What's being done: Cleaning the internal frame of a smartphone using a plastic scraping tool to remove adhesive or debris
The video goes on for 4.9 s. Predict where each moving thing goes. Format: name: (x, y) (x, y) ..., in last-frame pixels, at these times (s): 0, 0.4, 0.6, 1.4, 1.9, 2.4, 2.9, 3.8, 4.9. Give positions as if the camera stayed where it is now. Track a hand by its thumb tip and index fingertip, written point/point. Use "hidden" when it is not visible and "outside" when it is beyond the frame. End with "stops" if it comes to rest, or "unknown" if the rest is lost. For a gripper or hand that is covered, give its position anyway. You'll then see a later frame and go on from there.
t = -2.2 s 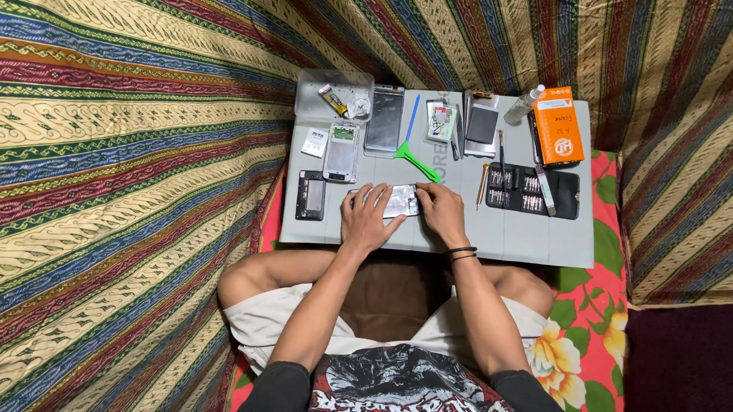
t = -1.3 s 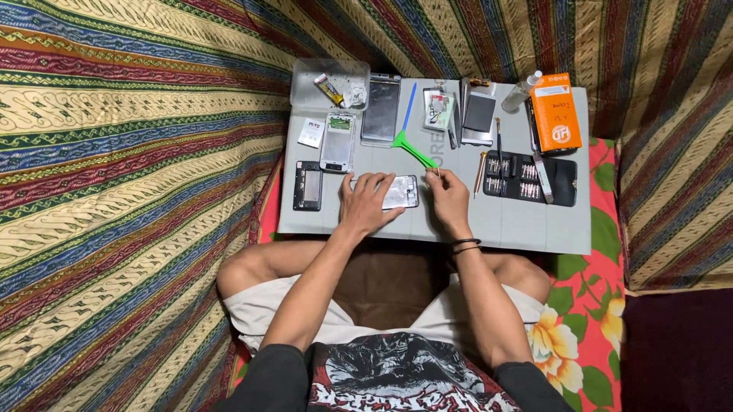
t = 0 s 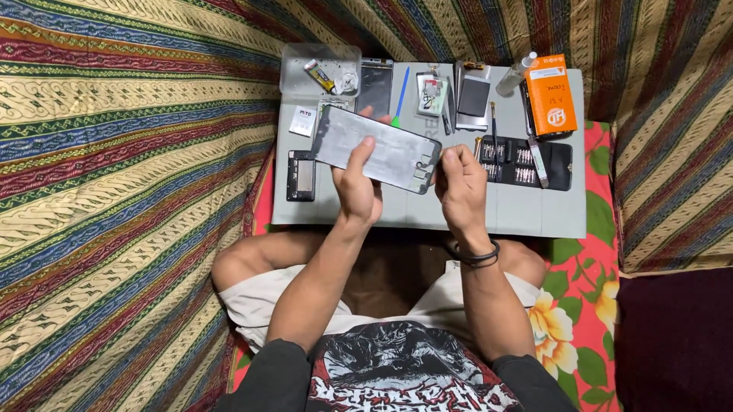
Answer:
gray smartphone frame with black rim: (376, 150) (367, 147) (369, 150) (359, 166) (361, 168) (356, 153) (351, 151) (353, 151) (360, 157)
metal tweezers: (443, 160) (452, 160) (453, 163) (440, 172) (439, 180) (436, 187) stops
left hand: (371, 139)/(364, 108) (363, 137)/(355, 106) (365, 140)/(356, 107) (356, 160)/(348, 124) (360, 159)/(364, 125) (358, 143)/(362, 105) (355, 143)/(362, 106) (358, 142)/(362, 103) (365, 147)/(369, 110)
right hand: (452, 151)/(437, 167) (458, 160)/(449, 148) (453, 164)/(451, 143) (446, 183)/(439, 170) (446, 187)/(437, 176) (447, 195)/(432, 182) (441, 195)/(429, 182) (442, 193)/(429, 183) (440, 188)/(424, 176)

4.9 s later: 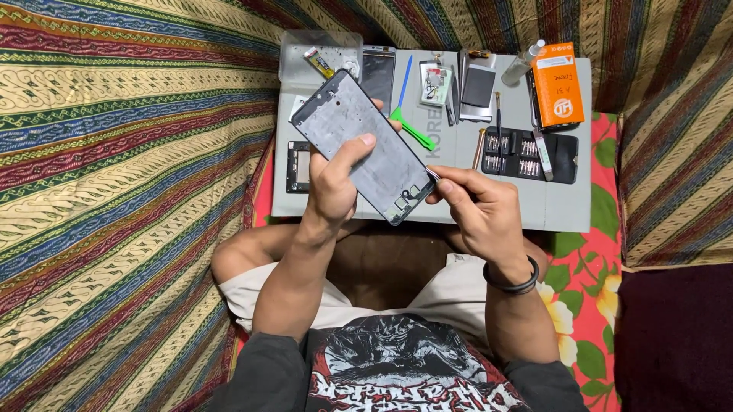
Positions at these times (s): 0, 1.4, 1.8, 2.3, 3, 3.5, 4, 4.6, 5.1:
gray smartphone frame with black rim: (363, 148) (360, 145) (366, 147) (378, 155) (395, 164) (404, 175) (410, 189) (407, 196) (398, 206)
metal tweezers: (436, 176) (435, 178) (436, 174) (434, 169) (433, 160) (432, 150) (440, 137) (444, 139) (448, 157)
left hand: (369, 137)/(373, 99) (364, 135)/(368, 98) (371, 138)/(373, 100) (385, 149)/(392, 115) (411, 162)/(412, 129) (419, 171)/(407, 175) (424, 184)/(415, 122) (428, 190)/(409, 171) (409, 205)/(398, 185)
right hand: (444, 181)/(428, 169) (441, 183)/(427, 171) (441, 179)/(427, 168) (440, 174)/(430, 160) (437, 165)/(430, 151) (436, 154)/(431, 142) (445, 141)/(439, 130) (451, 145)/(445, 135) (456, 159)/(445, 152)

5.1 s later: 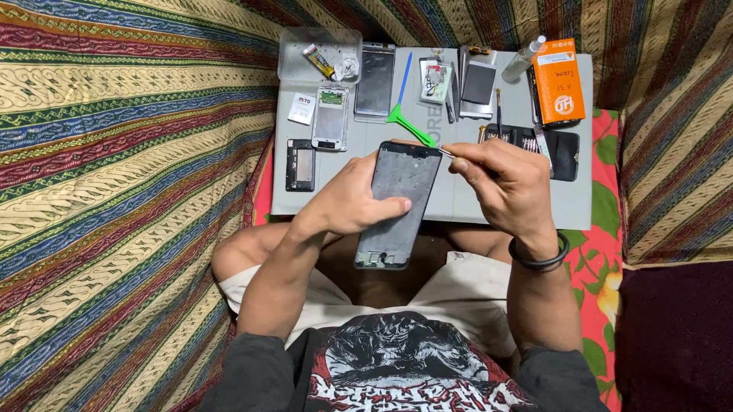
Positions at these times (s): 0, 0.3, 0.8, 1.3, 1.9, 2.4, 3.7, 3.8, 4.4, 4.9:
metal tweezers: (449, 154) (442, 161) (439, 162) stops
left hand: (409, 204)/(399, 183) (402, 210)/(396, 188) (405, 215)/(401, 194) (410, 203)/(405, 193) (411, 207)/(406, 196) (410, 208)/(406, 198) (410, 201)/(407, 193) (410, 201)/(407, 193) (411, 207)/(404, 200) (409, 206)/(402, 199)
right hand: (457, 156)/(446, 150) (453, 163)/(440, 157) (446, 163)/(435, 156) stops

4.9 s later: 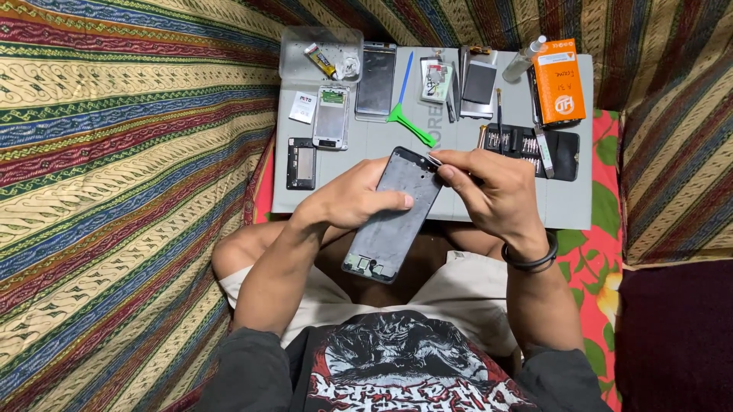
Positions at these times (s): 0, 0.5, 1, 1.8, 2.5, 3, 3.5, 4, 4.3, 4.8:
gray smartphone frame with black rim: (393, 214) (395, 215) (394, 216) (395, 213) (400, 209) (402, 209) (400, 213) (400, 214) (396, 227) (397, 182)
metal tweezers: (436, 162) (434, 164) (433, 163) (437, 158) (430, 160) (430, 160) (433, 163) (455, 161) (444, 162) (469, 148)
left hand: (410, 206)/(403, 199) (410, 208)/(403, 200) (411, 208)/(404, 201) (414, 204)/(405, 196) (416, 197)/(403, 193) (414, 198)/(401, 196) (410, 204)/(398, 200) (416, 207)/(399, 205) (414, 211)/(397, 211) (371, 145)/(382, 130)
right hand: (443, 164)/(432, 156) (444, 167)/(430, 159) (441, 167)/(430, 160) (444, 157)/(429, 156) (444, 155)/(434, 154) (439, 155)/(434, 151) (441, 155)/(434, 156) (435, 162)/(438, 149) (432, 167)/(431, 173) (448, 153)/(443, 149)

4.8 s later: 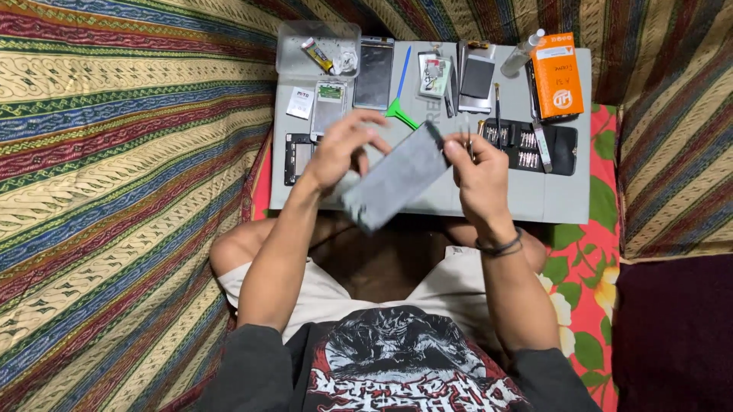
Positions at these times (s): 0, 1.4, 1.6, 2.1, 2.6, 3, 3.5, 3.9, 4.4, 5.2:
gray smartphone frame with black rim: (396, 176) (341, 163) (340, 166) (340, 172) (344, 182) (345, 184) (342, 187) (339, 183) (334, 161) (346, 190)
metal tweezers: (468, 142) (448, 163) (442, 160) (431, 161) (427, 160) (428, 155) stops
left hand: (371, 140)/(381, 124) (344, 161)/(343, 119) (346, 167)/(342, 124) (356, 174)/(344, 132) (362, 179)/(347, 141) (363, 180)/(350, 146) (361, 182)/(349, 148) (356, 184)/(349, 145) (345, 167)/(345, 126) (367, 191)/(360, 148)
right hand: (447, 147)/(443, 144) (462, 172)/(458, 161) (451, 170)/(447, 158) (432, 169)/(420, 153) (432, 169)/(419, 150) (431, 164)/(419, 144) (431, 161)/(419, 142) (431, 163)/(420, 147) (435, 167)/(421, 155) (438, 166)/(422, 146)

